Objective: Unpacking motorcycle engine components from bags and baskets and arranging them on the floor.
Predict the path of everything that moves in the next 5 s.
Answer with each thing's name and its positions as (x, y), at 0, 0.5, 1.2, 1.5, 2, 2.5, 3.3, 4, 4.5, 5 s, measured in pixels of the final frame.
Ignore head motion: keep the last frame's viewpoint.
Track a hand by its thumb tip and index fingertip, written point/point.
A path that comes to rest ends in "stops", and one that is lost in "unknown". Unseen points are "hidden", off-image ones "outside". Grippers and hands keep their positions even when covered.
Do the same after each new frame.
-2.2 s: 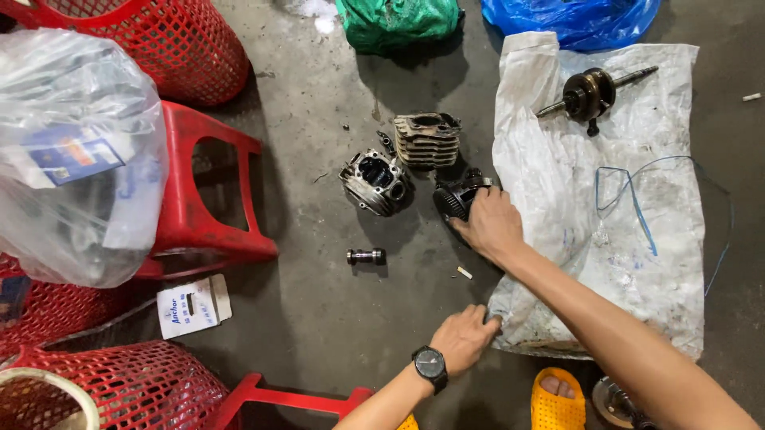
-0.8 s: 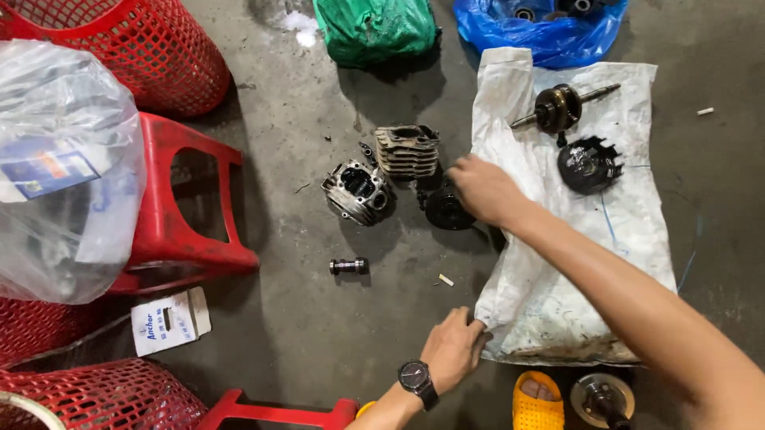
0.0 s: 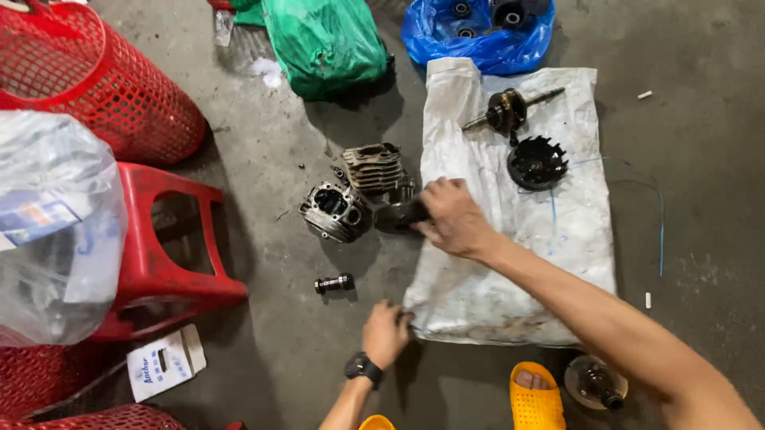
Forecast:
white woven sack: (514, 209) (478, 212) (479, 192) (478, 191) (475, 209) (475, 206) (483, 196) (488, 189) (480, 190) (497, 184)
round clutch drum with hub: (403, 211) (447, 156) (447, 139) stops
tan finned cylinder block: (373, 168) (373, 168) (347, 156) (350, 154) (398, 142) (484, 197) stops
small dark rocker arm: (339, 176) (339, 176) (339, 176) (339, 176) (339, 176) (339, 176) (339, 176) (339, 176) (358, 127) (366, 124)
small dark rocker arm: hidden hidden hidden hidden (375, 200) (375, 200) (378, 220) (451, 175) stops
left hand: (406, 316)/(401, 314) (368, 302)/(361, 304) (377, 300)/(370, 298) (375, 299)/(369, 297) (369, 298)/(363, 299) (370, 303)/(364, 304) (382, 316)/(382, 306) (394, 306)/(389, 304) stops
right hand: (422, 227)/(426, 206) (442, 167)/(452, 147) (362, 174)/(356, 148) (365, 172)/(359, 147) (406, 143)/(433, 131) (522, 188)/(522, 200) (379, 207)/(381, 207) (365, 163)/(377, 154) (385, 152)/(394, 143) (328, 223)/(353, 171)

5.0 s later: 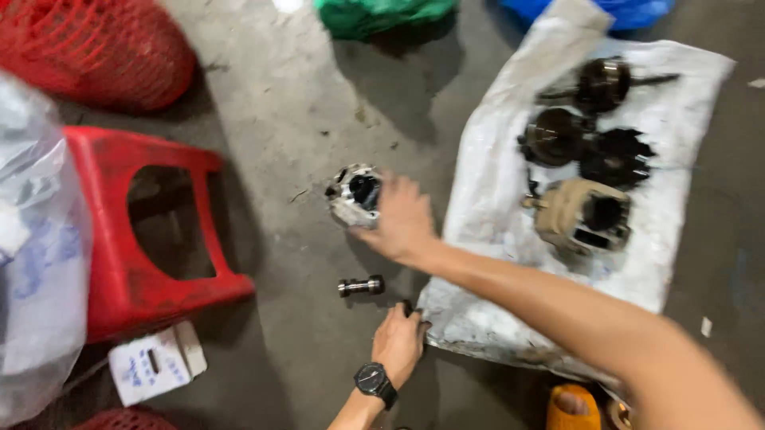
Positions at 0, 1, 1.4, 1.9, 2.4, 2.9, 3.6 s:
white woven sack: (568, 197) (526, 213) (525, 193) (546, 211) (529, 226) (502, 211) (365, 285)
steel crankshaft: (602, 85) (602, 85) (602, 85) (602, 85) (602, 85) (552, 88) (407, 163)
black toothed clutch basket: (617, 159) (617, 159) (617, 159) (617, 159) (617, 159) (565, 170) (425, 246)
round clutch drum with hub: (555, 136) (555, 136) (555, 136) (555, 136) (555, 136) (499, 140) (361, 217)
tan finned cylinder block: (582, 216) (582, 216) (582, 216) (582, 216) (582, 216) (531, 232) (385, 316)
silver cylinder head: (360, 196) (475, 216) (475, 216) (475, 216) (475, 216) (447, 199) (301, 283)
short steel camshaft: (360, 285) (360, 285) (320, 283) (500, 140) (482, 148) (463, 134) (319, 215)
small dark rocker arm: (525, 146) (525, 146) (525, 146) (525, 146) (525, 146) (418, 177) (299, 244)
left hand: (425, 325)/(417, 323) (385, 314)/(375, 314) (383, 313)/(376, 308) (397, 323)/(389, 322) (407, 296)/(389, 297) (359, 245)/(354, 244) (211, 364)/(211, 364)
right hand: (353, 231)/(388, 165) (399, 178)/(443, 149) (343, 292)/(330, 271) (491, 160)/(512, 134) (657, 194)/(669, 199) (590, 225)/(602, 209) (438, 317)/(442, 320)

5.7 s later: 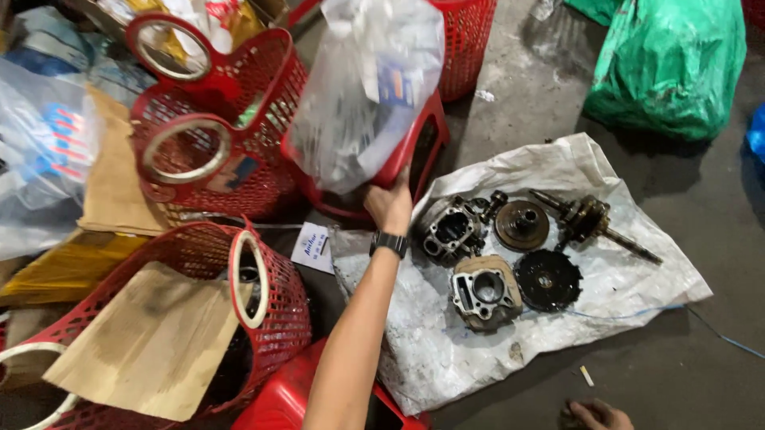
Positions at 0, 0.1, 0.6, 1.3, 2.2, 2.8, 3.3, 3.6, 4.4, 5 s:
white woven sack: (508, 272) (508, 272) (508, 272) (508, 272) (508, 272) (508, 272) (508, 272) (508, 272) (505, 240) (502, 202)
steel crankshaft: (585, 220) (585, 220) (585, 220) (585, 220) (585, 220) (585, 220) (585, 220) (585, 220) (567, 225) (560, 142)
black toothed clutch basket: (546, 281) (546, 281) (546, 281) (546, 281) (546, 281) (546, 281) (546, 281) (546, 281) (551, 281) (542, 212)
round clutch drum with hub: (521, 225) (521, 225) (521, 225) (521, 225) (521, 225) (521, 225) (521, 225) (521, 225) (522, 223) (503, 171)
tan finned cylinder block: (486, 291) (486, 291) (486, 291) (486, 291) (486, 291) (486, 291) (486, 291) (486, 291) (494, 297) (523, 257)
silver cylinder head: (449, 231) (449, 231) (449, 231) (449, 231) (449, 231) (449, 231) (449, 231) (449, 231) (452, 239) (466, 223)
short steel camshaft: (495, 204) (495, 204) (495, 204) (495, 204) (495, 204) (495, 204) (495, 204) (495, 204) (494, 209) (474, 170)
red plastic stool: (388, 155) (394, 148) (390, 124) (421, 137) stops
clear plastic bag of parts: (365, 90) (374, 85) (368, 70) (401, 58) stops
red plastic stool: (311, 397) (311, 397) (311, 397) (311, 397) outside outside hidden hidden hidden hidden
left hand: (407, 167)/(386, 187) (415, 157)/(392, 177) (424, 106)/(408, 135) (443, 281)/(445, 258) (435, 396)/(419, 392) outside (424, 335)/(420, 307) (382, 238)/(367, 217) (440, 320)/(408, 269) (458, 301)/(412, 259)
right hand: (573, 404)/(574, 408) (573, 406)/(571, 409) outside (601, 411)/(602, 410) (641, 369)/(639, 359) (678, 356)/(673, 344) (646, 379)/(644, 373) (638, 307)/(646, 304) (543, 138)/(547, 136) (505, 104)/(510, 92)

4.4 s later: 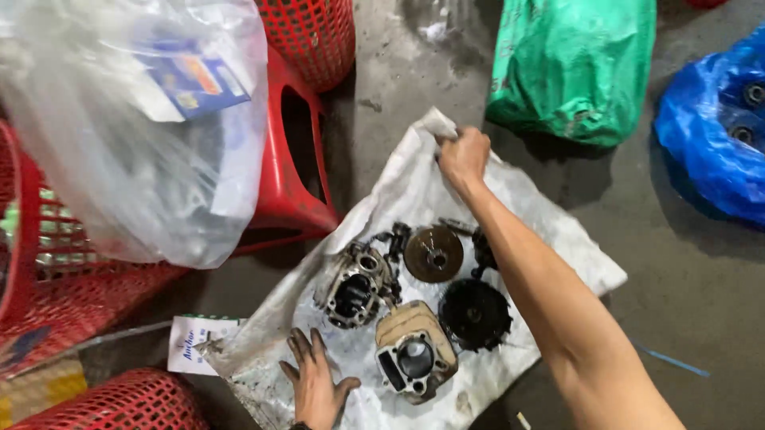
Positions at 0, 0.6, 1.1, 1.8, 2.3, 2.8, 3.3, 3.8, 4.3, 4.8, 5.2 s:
white woven sack: (412, 293) (399, 246) (399, 267) (386, 269) stops
steel crankshaft: (484, 245) (460, 146) (453, 174) stops
black toothed clutch basket: (475, 314) (452, 236) (452, 246) stops
round clutch drum with hub: (433, 253) (397, 199) stops
tan finned cylinder block: (415, 350) (437, 309) (429, 315) stops
silver cylinder head: (355, 287) (364, 272) (354, 276) stops
short steel camshaft: (398, 240) (361, 203) (353, 202) stops
green woven sack: (571, 66) (571, 66) (602, 80) (601, 281) (574, 393) (601, 386) stops
red plastic basket of dark parts: hidden outside outside outside outside (676, 77) (603, 83) (617, 41) (560, 16) (524, 62) (524, 62)
left hand: (359, 385)/(310, 331) (377, 352)/(315, 310) (356, 341)/(297, 299) (348, 330)/(284, 289) (337, 343)/(301, 281) (350, 325)/(312, 271) (350, 342)/(323, 302) (351, 340)/(322, 295) (345, 348)/(315, 293) (344, 352)/(315, 303) (337, 342)/(304, 282)
right hand: (442, 138)/(446, 133) (380, 112)/(385, 91) (598, 145)/(615, 160) (609, 394)/(619, 409) outside (718, 160)/(746, 128) (646, 26)/(647, 32) (713, 52)/(694, 50) (545, 30)/(534, 23) (357, 123)/(356, 101) (663, 378)/(684, 349)

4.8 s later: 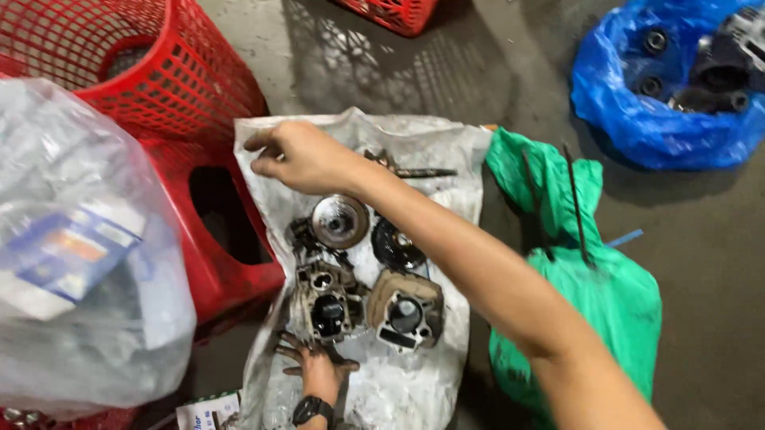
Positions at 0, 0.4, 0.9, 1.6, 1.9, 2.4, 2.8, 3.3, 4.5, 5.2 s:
green woven sack: (592, 317) (592, 317) (582, 341) (591, 388) (554, 403) outside (552, 419) outside outside outside
blue plastic tie string: (624, 239) (624, 239) (624, 239) (624, 239) (624, 239) (529, 259) (430, 279) (481, 271) (597, 206) (467, 281)
left hand: (359, 368)/(316, 333) (348, 362)/(296, 319) (323, 368)/(290, 336) outside (554, 358)/(520, 304) (513, 395)/(495, 372) (552, 342)/(505, 324) (499, 418)/(505, 390) outside/(509, 410) (494, 375)/(479, 347)
right hand: (258, 162)/(251, 141) (625, 286)/(636, 251) (561, 383)/(602, 320) outside outside (629, 378)/(625, 356) (476, 343)/(477, 330) (550, 345)/(529, 294) outside (522, 375)/(512, 345)

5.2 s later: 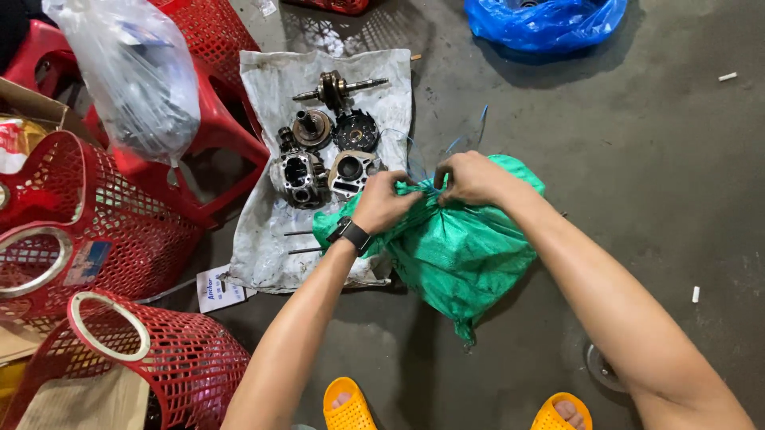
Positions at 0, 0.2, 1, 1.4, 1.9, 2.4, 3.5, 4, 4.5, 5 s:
green woven sack: (460, 248) (460, 248) (452, 248) (457, 252) (463, 260) (461, 251) (449, 235) (487, 229) (519, 211) (489, 223)
blue plastic tie string: (433, 185) (436, 170) (451, 161) (449, 183) (457, 181) (453, 173) (188, 62) (192, 145) (195, 192) (207, 241)
left hand: (420, 195)/(413, 185) (420, 197)/(416, 185) (416, 188)/(394, 198) (420, 202)/(417, 199) (436, 198)/(438, 192) (433, 196)/(423, 193) (179, 43)/(201, 35) (59, 171)/(70, 158) (284, 250)/(289, 246) (298, 215)/(271, 203)
right hand: (445, 201)/(440, 187) (471, 153)/(469, 141) (437, 196)/(438, 190) (434, 212)/(438, 206) (447, 203)/(451, 197) (447, 210)/(450, 200) (412, 147)/(417, 78) (528, 120)/(506, 91) (560, 106)/(566, 94) (543, 86)/(549, 82)

